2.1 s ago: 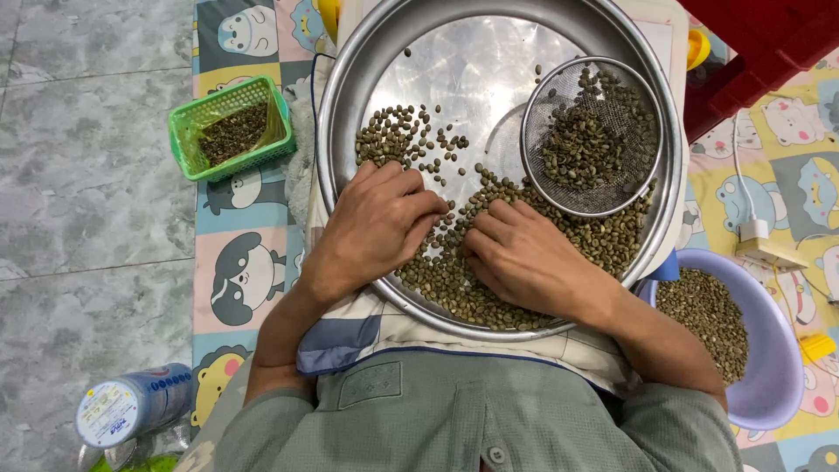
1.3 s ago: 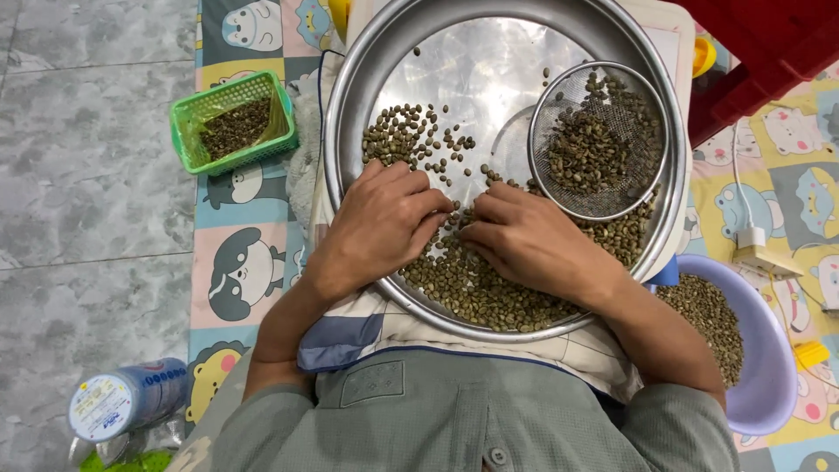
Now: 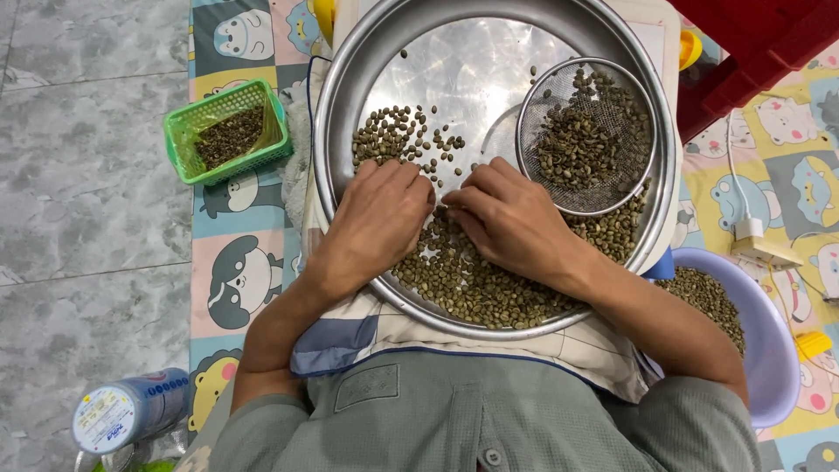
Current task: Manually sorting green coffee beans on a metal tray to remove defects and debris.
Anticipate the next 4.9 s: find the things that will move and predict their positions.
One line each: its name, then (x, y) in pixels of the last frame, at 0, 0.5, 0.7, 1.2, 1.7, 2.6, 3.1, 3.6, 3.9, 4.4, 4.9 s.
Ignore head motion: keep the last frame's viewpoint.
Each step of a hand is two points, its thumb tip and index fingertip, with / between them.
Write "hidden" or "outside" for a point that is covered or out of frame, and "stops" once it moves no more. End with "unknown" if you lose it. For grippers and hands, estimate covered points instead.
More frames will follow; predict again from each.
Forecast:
left hand: (419, 197)/(422, 196) (439, 214)/(447, 214) (445, 220)/(460, 206) (439, 231)/(437, 226) (439, 227)/(438, 223) (433, 254)/(446, 257) (429, 216)/(438, 217) (425, 212)/(434, 216) (426, 237)/(433, 246) (416, 213)/(424, 227) (421, 223)/(429, 231)
right hand: (455, 208)/(456, 201) (464, 224)/(457, 215) (515, 158)/(508, 161) (492, 211)/(489, 212) (476, 238)/(478, 239) (573, 148)/(570, 133) (462, 263)/(458, 261) (460, 257)/(460, 257) (497, 205)/(497, 197) (447, 248)/(454, 249) (457, 252)/(464, 242)

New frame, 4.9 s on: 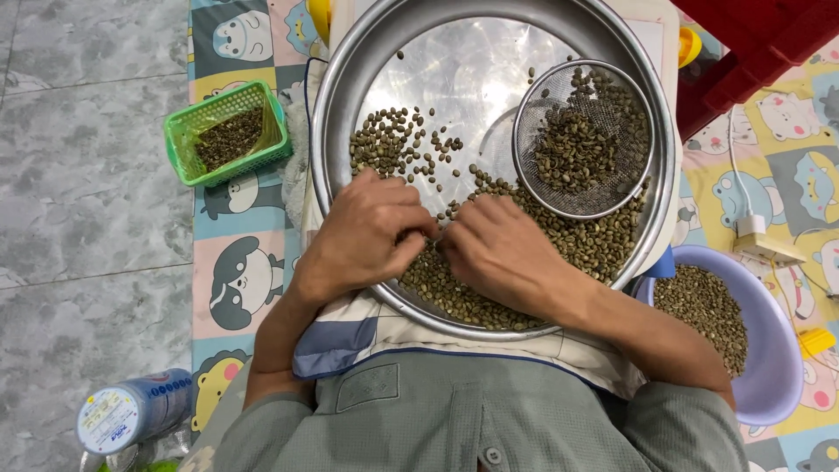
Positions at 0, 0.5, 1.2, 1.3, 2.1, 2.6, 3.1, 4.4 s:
left hand: (419, 223)/(427, 232) (421, 213)/(428, 217) (420, 215)/(430, 217) (421, 213)/(433, 215) (432, 221)/(435, 220) (433, 222)/(437, 220) (442, 252)/(439, 239) (435, 236)/(451, 227)
right hand: (456, 251)/(463, 242) (577, 150)/(569, 142) (469, 230)/(459, 224) (479, 220)/(465, 214) (473, 260)/(470, 257) (479, 242)/(471, 239) (507, 203)/(498, 204) (476, 263)/(466, 268)

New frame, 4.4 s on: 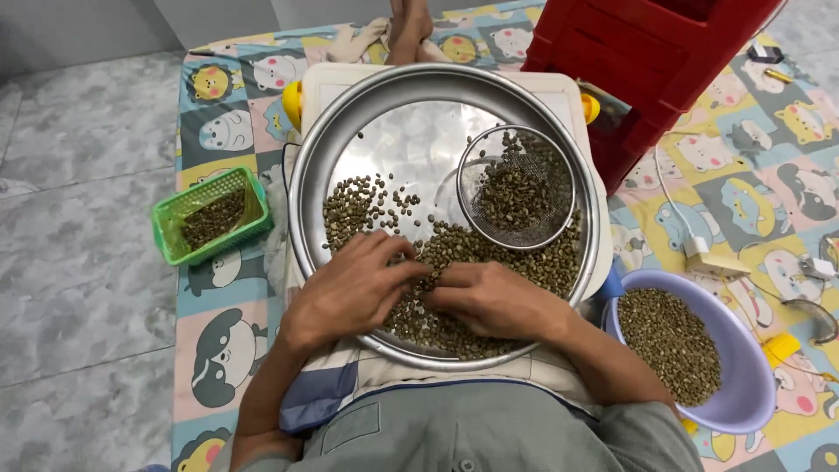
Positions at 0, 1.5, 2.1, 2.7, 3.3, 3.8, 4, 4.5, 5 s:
left hand: (404, 283)/(418, 274) (396, 272)/(391, 267) (382, 267)/(387, 263) (395, 281)/(401, 284) (399, 276)/(406, 275) (398, 293)/(409, 289) (395, 287)/(407, 284) (403, 272)/(413, 270) (459, 200)/(476, 200)
right hand: (444, 302)/(436, 308) (547, 277)/(563, 308) (471, 311)/(475, 291) (467, 307)/(465, 291) stops

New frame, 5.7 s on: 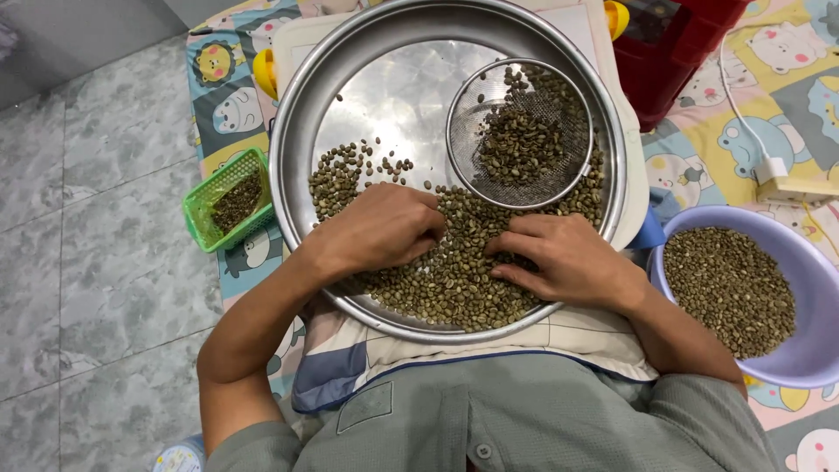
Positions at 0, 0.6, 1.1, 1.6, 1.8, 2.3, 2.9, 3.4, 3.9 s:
white lap table with yellow knobs: (455, 135) (455, 135) (455, 135) (455, 135) (455, 135) (455, 135) (455, 135) (454, 139) (441, 148)
left hand: (427, 238)/(432, 240) (437, 283)/(441, 272) (428, 203)/(425, 205) (452, 205)/(456, 205) (463, 219)/(466, 219) (459, 222)/(461, 226) (463, 227)/(437, 236) (421, 196)/(397, 207) (361, 181)/(359, 174)
right hand: (497, 271)/(496, 253) (495, 266)/(488, 245) (493, 268)/(486, 260) (502, 260)/(499, 257) (503, 260)/(500, 258) (503, 261)/(497, 258) (667, 113)/(679, 98) (635, 172)/(620, 157) (630, 182)/(610, 174)

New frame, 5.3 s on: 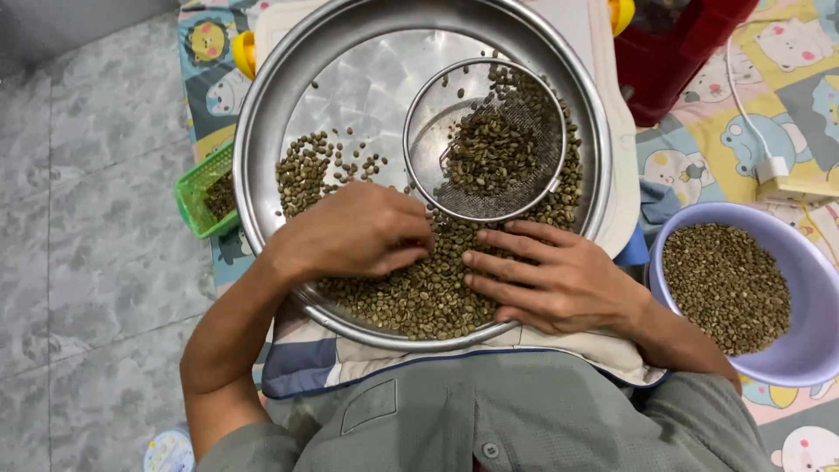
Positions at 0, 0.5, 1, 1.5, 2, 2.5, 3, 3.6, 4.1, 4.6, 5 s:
left hand: (419, 246)/(425, 244) (412, 257)/(415, 256) (454, 179)/(453, 184) (426, 242)/(425, 238) (414, 230)/(411, 225) (457, 183)/(460, 187) (435, 225)/(434, 224) (465, 266)/(454, 240) (440, 242)/(442, 239) (450, 229)/(442, 223) (434, 160)/(447, 150)
right hand: (498, 314)/(470, 280) (480, 289)/(465, 273) (478, 281)/(470, 261) (472, 250)/(464, 238) (474, 257)/(468, 246) (477, 258)/(472, 244) (480, 258)/(473, 246) (476, 269)/(479, 255) (476, 274)/(481, 262) (477, 265)/(479, 257) (478, 264)/(478, 256)

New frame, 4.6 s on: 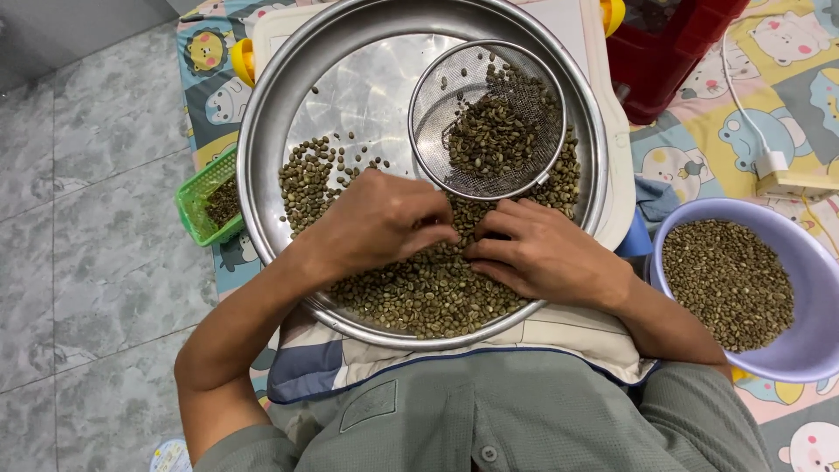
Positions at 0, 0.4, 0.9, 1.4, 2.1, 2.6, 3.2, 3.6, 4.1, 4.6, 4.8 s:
left hand: (450, 228)/(442, 222) (433, 160)/(446, 149) (439, 246)/(444, 228) (464, 156)/(463, 157) (430, 216)/(428, 222) (432, 192)/(431, 197) (426, 189)/(425, 189) (438, 198)/(443, 202) (436, 209)/(431, 211) (442, 206)/(444, 213) (442, 205)/(437, 219)
right hand: (478, 264)/(479, 256) (478, 262)/(478, 255) (479, 263)/(479, 256) (478, 264)/(481, 257) (479, 261)/(476, 251) (477, 265)/(474, 251) (479, 263)/(475, 251) (478, 263)/(476, 249) (477, 252)/(471, 230) (478, 258)/(485, 243) (480, 257)/(485, 244)

